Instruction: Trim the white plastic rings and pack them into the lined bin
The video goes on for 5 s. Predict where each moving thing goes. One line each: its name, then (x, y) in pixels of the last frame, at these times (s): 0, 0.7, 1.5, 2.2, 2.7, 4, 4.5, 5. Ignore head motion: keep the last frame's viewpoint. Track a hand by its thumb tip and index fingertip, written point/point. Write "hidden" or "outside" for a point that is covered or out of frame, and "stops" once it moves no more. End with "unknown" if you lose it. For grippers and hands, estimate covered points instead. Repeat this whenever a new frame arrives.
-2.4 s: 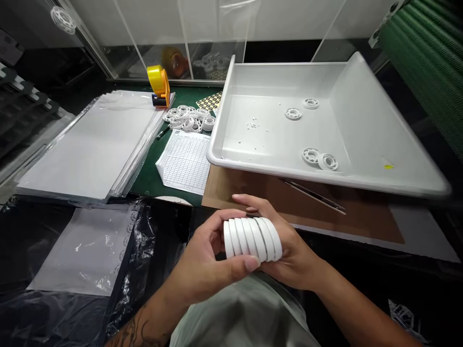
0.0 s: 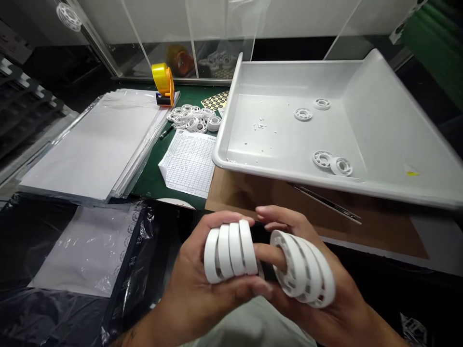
stack of white plastic rings: (250, 253) (271, 258) (268, 258) (268, 258) (270, 255) hidden hidden (226, 240)
left hand: (269, 293)/(247, 228) (314, 312)/(266, 233) (284, 275)/(266, 243) (275, 294)/(260, 231) (244, 242)/(258, 228) unknown
right hand: (259, 283)/(250, 258) (264, 292)/(250, 220) (269, 295)/(258, 260) (257, 289)/(251, 222) (257, 274)/(249, 225) unknown

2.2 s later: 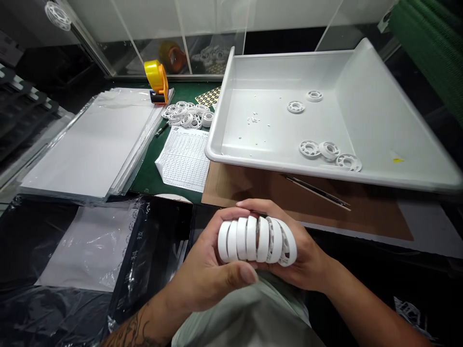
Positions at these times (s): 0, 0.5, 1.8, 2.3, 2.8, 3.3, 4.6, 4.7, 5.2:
stack of white plastic rings: (256, 240) (258, 238) hidden hidden (217, 224) (206, 259) (196, 239) (196, 240) (207, 240)
left hand: (259, 268)/(250, 217) (233, 226)/(248, 214) unknown
right hand: (247, 268)/(241, 209) (248, 256)/(239, 212) unknown

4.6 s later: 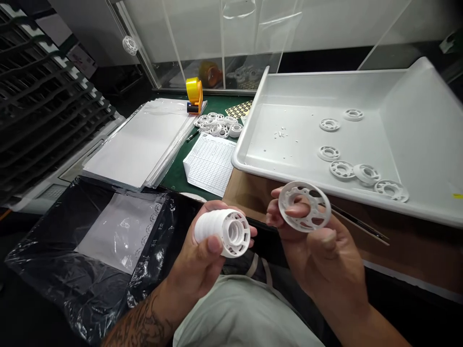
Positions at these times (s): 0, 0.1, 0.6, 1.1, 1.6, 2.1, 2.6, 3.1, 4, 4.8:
stack of white plastic rings: (223, 232) (222, 233) (231, 236) (225, 232) (232, 236) (225, 234) (278, 240) (268, 252) (243, 253) (277, 254)
left hand: (223, 237)/(227, 211) (221, 236)/(227, 211) (226, 243)/(232, 214) (209, 234)/(233, 213) (210, 231)/(235, 215) (199, 213)/(237, 217) (204, 215)/(235, 219) (201, 213)/(236, 219) (202, 224)/(237, 218) (190, 213)/(239, 217)
right hand: (312, 235)/(282, 218) (316, 238)/(281, 219) (246, 262)/(243, 254) (299, 239)/(281, 226) (234, 257)/(239, 251) (297, 235)/(280, 225) (261, 253)/(257, 242) (233, 259)/(238, 246) (228, 263)/(237, 239) (245, 271)/(252, 241)

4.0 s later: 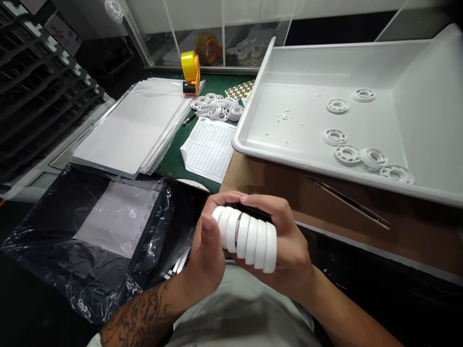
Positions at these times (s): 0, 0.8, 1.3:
stack of white plastic rings: (245, 237) (283, 237) (247, 233)
left hand: (200, 207)/(238, 202) (186, 195)/(240, 201) (206, 218)/(231, 191)
right hand: (228, 248)/(238, 222) (246, 256)/(255, 224) (227, 243)/(233, 203)

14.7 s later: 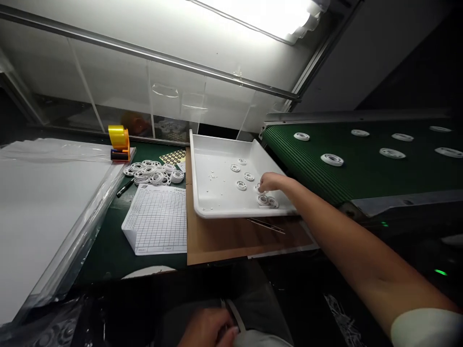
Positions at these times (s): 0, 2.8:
small bunch of white plastic rings: (260, 189) (407, 127)
right hand: (255, 194)/(260, 192) (382, 132)/(395, 134)

